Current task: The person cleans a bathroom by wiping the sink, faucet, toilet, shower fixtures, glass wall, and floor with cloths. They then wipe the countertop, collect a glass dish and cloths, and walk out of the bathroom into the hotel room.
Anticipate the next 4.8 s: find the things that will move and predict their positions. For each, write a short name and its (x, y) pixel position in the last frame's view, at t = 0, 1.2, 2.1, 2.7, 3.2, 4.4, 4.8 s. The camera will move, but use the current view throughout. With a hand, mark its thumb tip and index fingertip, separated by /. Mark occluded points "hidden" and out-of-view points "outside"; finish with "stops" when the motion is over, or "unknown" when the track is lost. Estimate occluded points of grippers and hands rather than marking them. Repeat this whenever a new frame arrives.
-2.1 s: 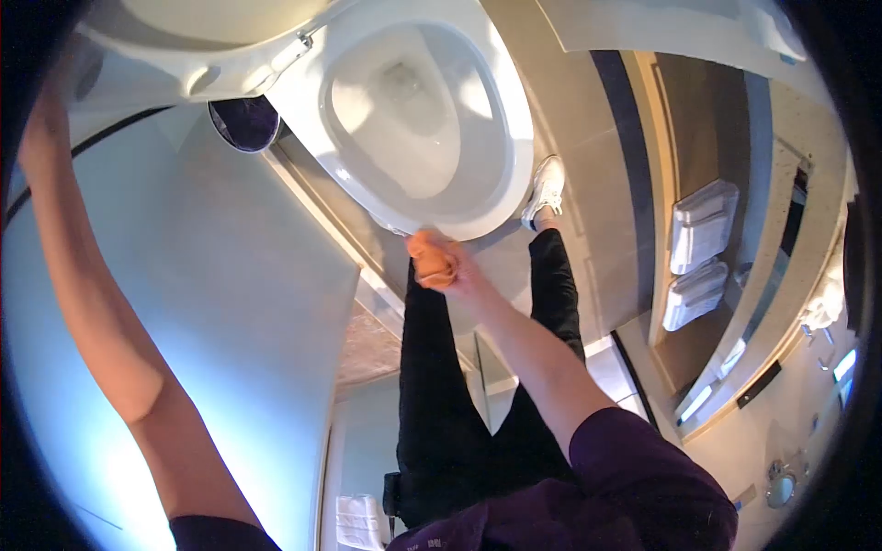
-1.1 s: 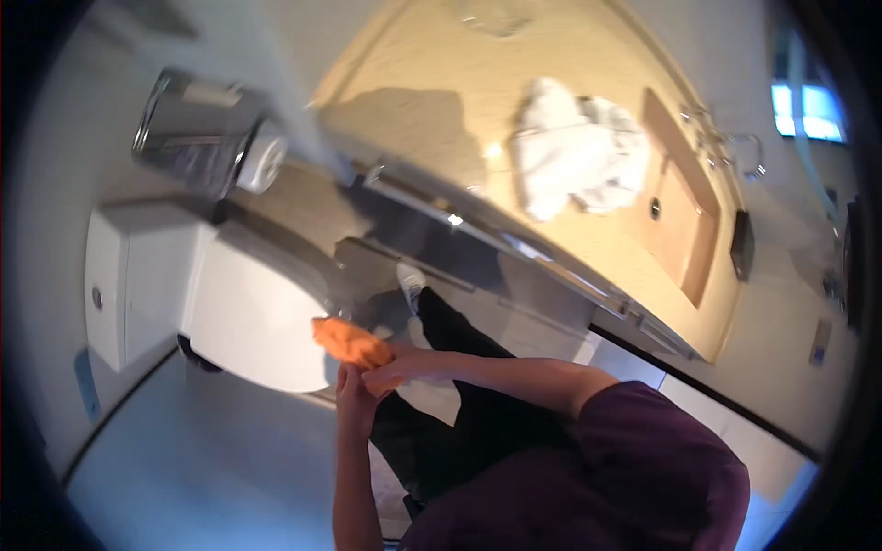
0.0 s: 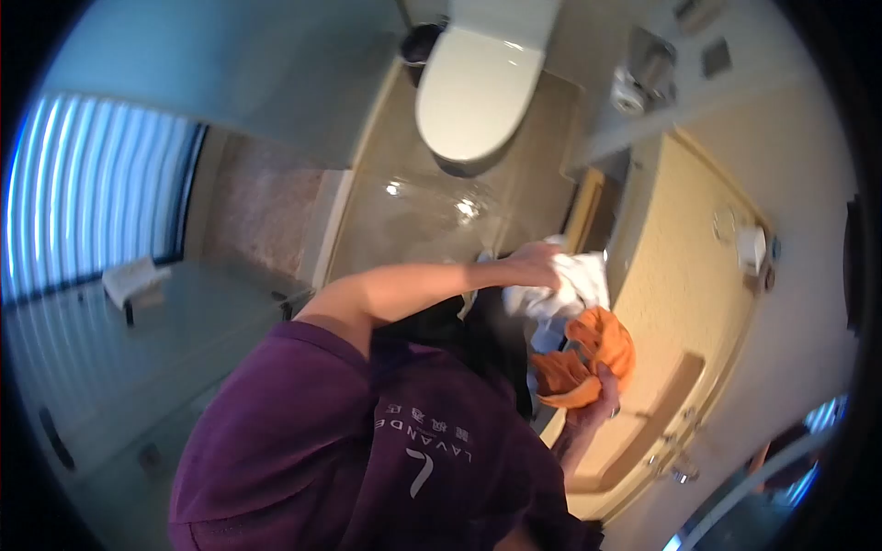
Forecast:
white cleaning towel: (565, 285) (258, 251) (137, 218) (139, 113) (131, 91) (152, 29) outside
left hand: (559, 289)/(567, 271) (226, 270)/(238, 262) (126, 222)/(134, 221) (118, 117)/(120, 112) (110, 96)/(127, 89) (139, 17)/(146, 13) outside
right hand: (604, 364)/(605, 346) (241, 230)/(254, 227) (140, 219)/(143, 198) (134, 113)/(140, 107) (115, 87)/(121, 89) (155, 21)/(159, 23) outside

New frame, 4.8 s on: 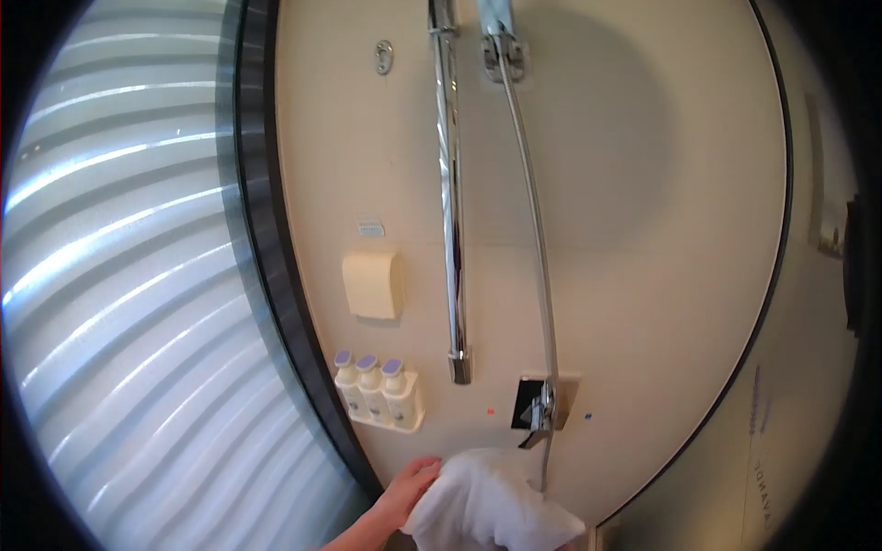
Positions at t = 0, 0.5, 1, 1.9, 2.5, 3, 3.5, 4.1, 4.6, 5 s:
white cleaning towel: (489, 506) (425, 100) (445, 175) (464, 389) (490, 403) (606, 472) (719, 519) (694, 445) (644, 460) (602, 458)
chrome handheld shower head: (496, 14) (496, 14) (496, 14) (496, 14) (496, 14) hidden hidden (641, 467) (610, 446) (657, 425)
metal shower hose: (539, 241) (539, 241) (539, 241) (539, 241) (539, 241) (598, 344) (629, 414) (524, 531) (500, 532) (513, 535)
left hand: (436, 463)/(443, 462) (369, 476)/(373, 474) (350, 472)/(353, 469) (345, 451)/(346, 448) (432, 104)/(421, 81) unknown
right hand: (499, 508)/(500, 490) (380, 55)/(400, 35) (428, 116)/(443, 114) (425, 384)/(437, 390) (487, 398)/(486, 379) unknown

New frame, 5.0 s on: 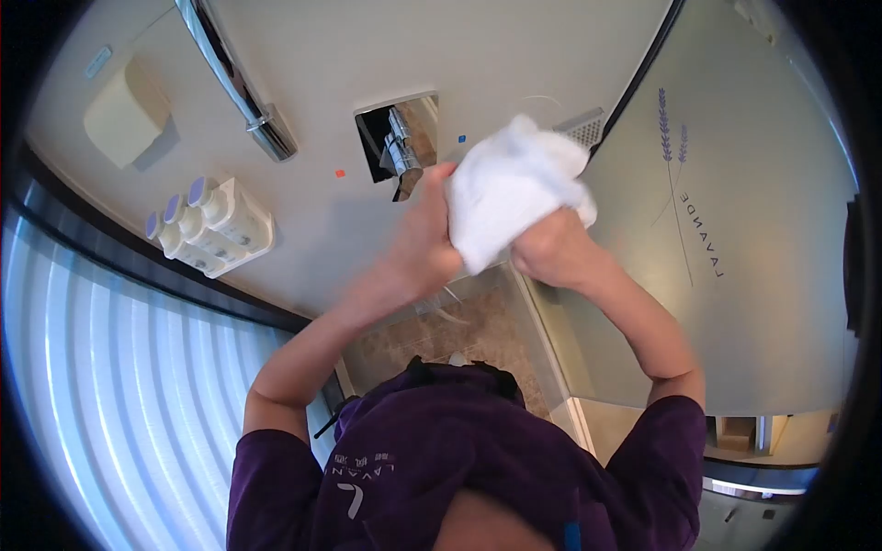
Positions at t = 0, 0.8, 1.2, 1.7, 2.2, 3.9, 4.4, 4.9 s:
white cleaning towel: (514, 189) (549, 141) (474, 113) (396, 140) hidden hidden hidden (503, 17)
chrome handheld shower head: (579, 135) (506, 146) (414, 222) (366, 51) (227, 24) hidden hidden hidden
metal shower hose: (444, 310) (428, 332) (435, 297) (396, 316) (334, 282) hidden hidden (402, 80)
left hand: (473, 232)/(457, 172) (450, 229)/(466, 261) (377, 228)/(396, 260) (338, 189)/(365, 198) (224, 154)/(293, 191) unknown
right hand: (521, 213)/(495, 186) (527, 149)/(519, 112) (459, 131)/(454, 104) (383, 197)/(372, 161) unknown

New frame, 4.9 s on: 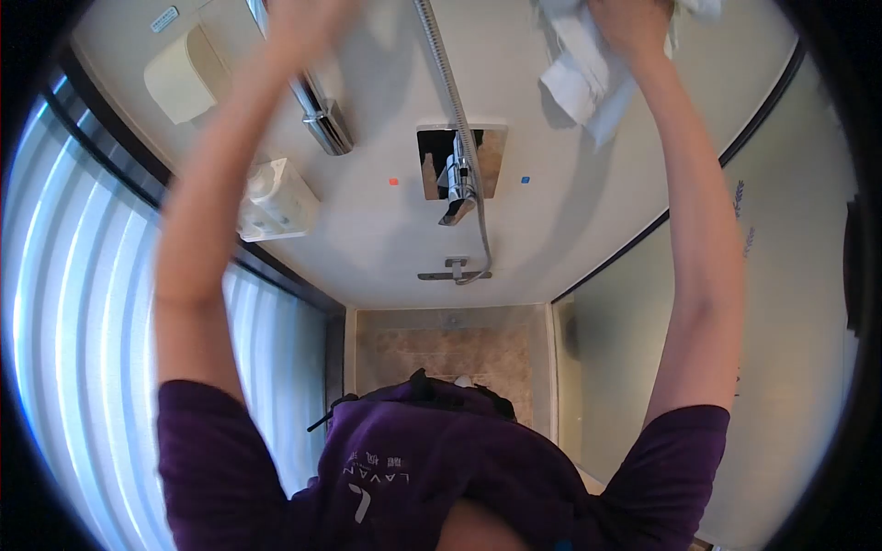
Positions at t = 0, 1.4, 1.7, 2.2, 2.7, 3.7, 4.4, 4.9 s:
white cleaning towel: (595, 62) (523, 163) (517, 203) (505, 199) (517, 207) (430, 149) (474, 205) (430, 149)
metal shower hose: (459, 117) (361, 176) (356, 163) (338, 169) (310, 165) (339, 157) (359, 167) (377, 184)
left hand: outside (384, 251)/(386, 251) (401, 250)/(403, 252) (405, 254)/(406, 257) (391, 262)/(392, 263) (358, 260)/(360, 259) (375, 257)/(376, 258) (388, 253)/(388, 252)
right hand: outside (523, 176)/(519, 138) (506, 224)/(506, 194) (493, 208)/(488, 185) (499, 217)/(493, 203) (372, 162)/(386, 140) (469, 229)/(463, 212) (459, 162)/(430, 151)

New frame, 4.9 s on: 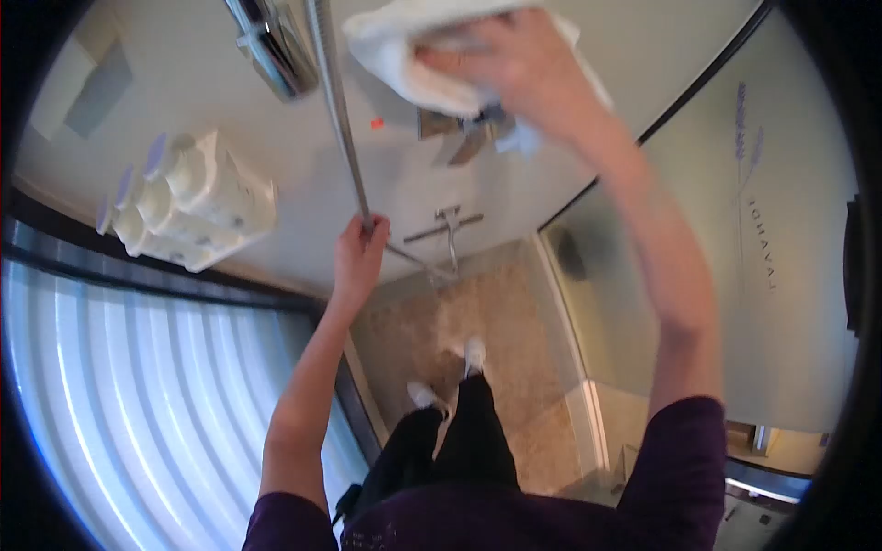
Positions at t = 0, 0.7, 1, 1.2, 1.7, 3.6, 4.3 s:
white cleaning towel: (448, 55) (445, 237) (470, 241) (449, 223) (453, 229) (501, 227) (415, 239)
metal shower hose: (345, 138) (340, 203) (339, 216) (340, 228) (361, 244) (476, 233) (444, 224)
left hand: (384, 222)/(382, 221) (391, 249)/(392, 251) (376, 253)/(379, 253) (378, 255)/(381, 255) (403, 261)/(405, 260) (454, 286)/(446, 284) (456, 311)/(437, 301)
right hand: (492, 68)/(451, 56) (446, 250)/(444, 236) (466, 260)/(459, 251) (450, 231)/(440, 227) (460, 238)/(450, 226) (506, 225)/(497, 218) (427, 236)/(422, 233)

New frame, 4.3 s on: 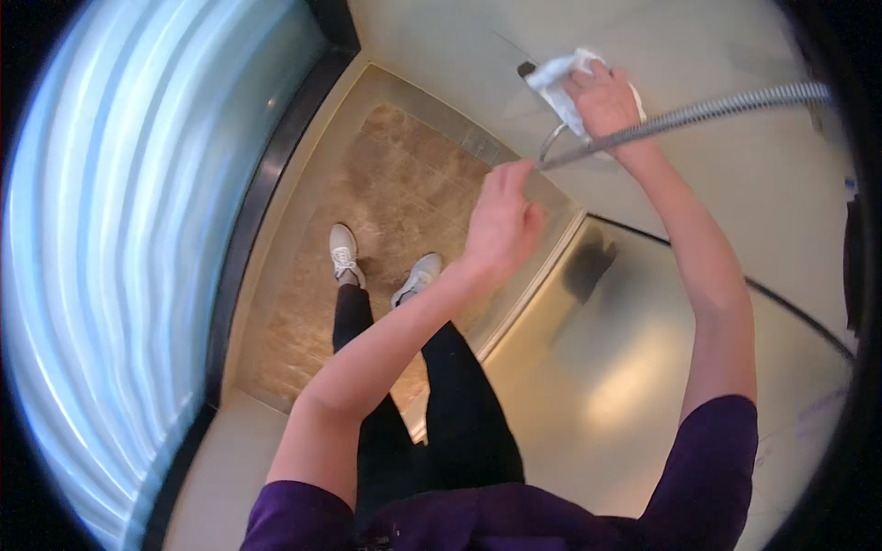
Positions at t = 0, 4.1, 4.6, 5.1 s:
metal shower hose: (661, 124) (678, 296) stops

